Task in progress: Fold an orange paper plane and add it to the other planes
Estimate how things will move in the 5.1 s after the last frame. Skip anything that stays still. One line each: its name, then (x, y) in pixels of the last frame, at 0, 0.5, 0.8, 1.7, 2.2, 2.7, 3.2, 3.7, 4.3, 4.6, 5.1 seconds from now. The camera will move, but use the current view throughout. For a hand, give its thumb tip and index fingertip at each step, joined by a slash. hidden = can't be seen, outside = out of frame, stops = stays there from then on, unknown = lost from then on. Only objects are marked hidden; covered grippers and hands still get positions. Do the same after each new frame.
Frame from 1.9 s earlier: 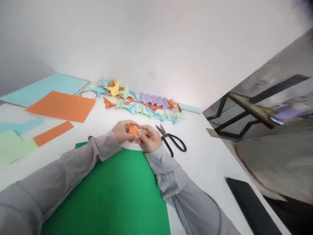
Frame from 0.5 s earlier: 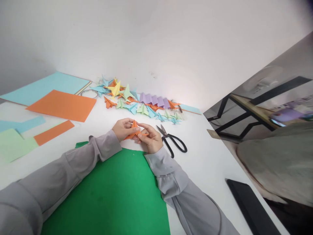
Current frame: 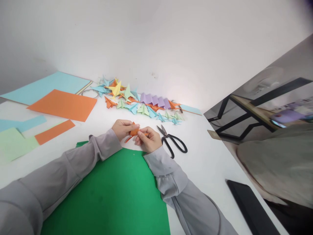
small orange folded paper plane: (134, 131) (137, 128) (138, 128) (139, 128) (142, 131) stops
left hand: (141, 125)/(137, 129) (143, 130)/(138, 131) (143, 129)/(139, 130) (140, 133)/(138, 125) (142, 132)/(142, 126) (142, 130)/(142, 126) (142, 130)/(142, 126) (142, 129)/(142, 126) (141, 132)/(141, 126) stops
right hand: (138, 131)/(139, 133) (140, 130)/(142, 133) (142, 128)/(143, 132) (140, 130)/(139, 127) (142, 131)/(144, 126) stops

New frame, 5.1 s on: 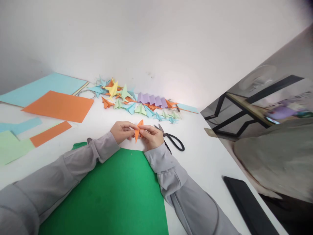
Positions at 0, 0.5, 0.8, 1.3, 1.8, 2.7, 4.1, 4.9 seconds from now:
left hand: (138, 134)/(139, 130) (139, 132)/(137, 131) (138, 131)/(134, 130) (139, 133)/(135, 126) (139, 128)/(136, 128) (139, 132)/(135, 129) (138, 131)/(138, 125) (140, 140)/(139, 132)
right hand: (139, 131)/(140, 127) (139, 130)/(139, 128) (137, 132)/(138, 129) (136, 133)/(139, 130) (135, 134)/(139, 131) (133, 134)/(137, 131) (141, 126)/(142, 132) (135, 129)/(138, 137)

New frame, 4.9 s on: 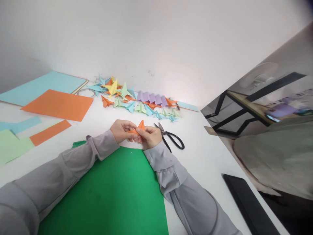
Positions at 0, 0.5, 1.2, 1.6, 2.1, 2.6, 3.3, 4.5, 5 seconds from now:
left hand: (139, 138)/(138, 130) (140, 136)/(139, 128) (141, 130)/(137, 131) (141, 129)/(137, 132) (140, 128)/(136, 129) (138, 125)/(134, 125) (140, 128)/(134, 132) (140, 126)/(133, 131) (141, 125)/(135, 129)
right hand: (135, 128)/(138, 135) (138, 126)/(140, 133) (134, 131)/(135, 134) (134, 132)/(136, 135) (136, 130)/(137, 132) (133, 129)/(133, 138) (133, 131)/(137, 142) (132, 130)/(136, 142) (138, 127)/(141, 129)

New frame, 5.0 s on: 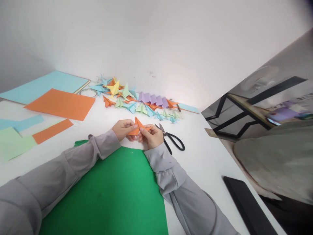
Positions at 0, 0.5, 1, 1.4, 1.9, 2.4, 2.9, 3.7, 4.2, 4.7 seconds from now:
small orange folded paper plane: (138, 127) (140, 125) (143, 126) (142, 127) (144, 127) (144, 126) (144, 126) (145, 126) (145, 127) (145, 129)

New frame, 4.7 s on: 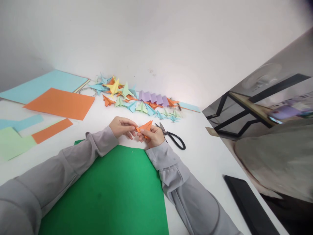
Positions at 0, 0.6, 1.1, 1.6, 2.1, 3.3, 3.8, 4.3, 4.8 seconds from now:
small orange folded paper plane: (145, 128) (143, 128) (138, 133) (138, 132) (139, 132) (140, 130) (140, 130) (139, 133) (141, 133)
left hand: (138, 130)/(138, 127) (138, 122)/(136, 123) (133, 131)/(129, 128) (133, 129)/(130, 127) (132, 125)/(130, 127) (134, 130)/(133, 129) (135, 129)/(131, 134) (135, 130)/(131, 135) (136, 132)/(131, 135)
right hand: (140, 129)/(139, 129) (138, 129)/(138, 129) (132, 133)/(133, 132) (134, 133)/(132, 131) (133, 133)/(133, 132) (133, 131)/(132, 134) (133, 131)/(133, 137) (131, 132)/(131, 139) (130, 133)/(131, 140)

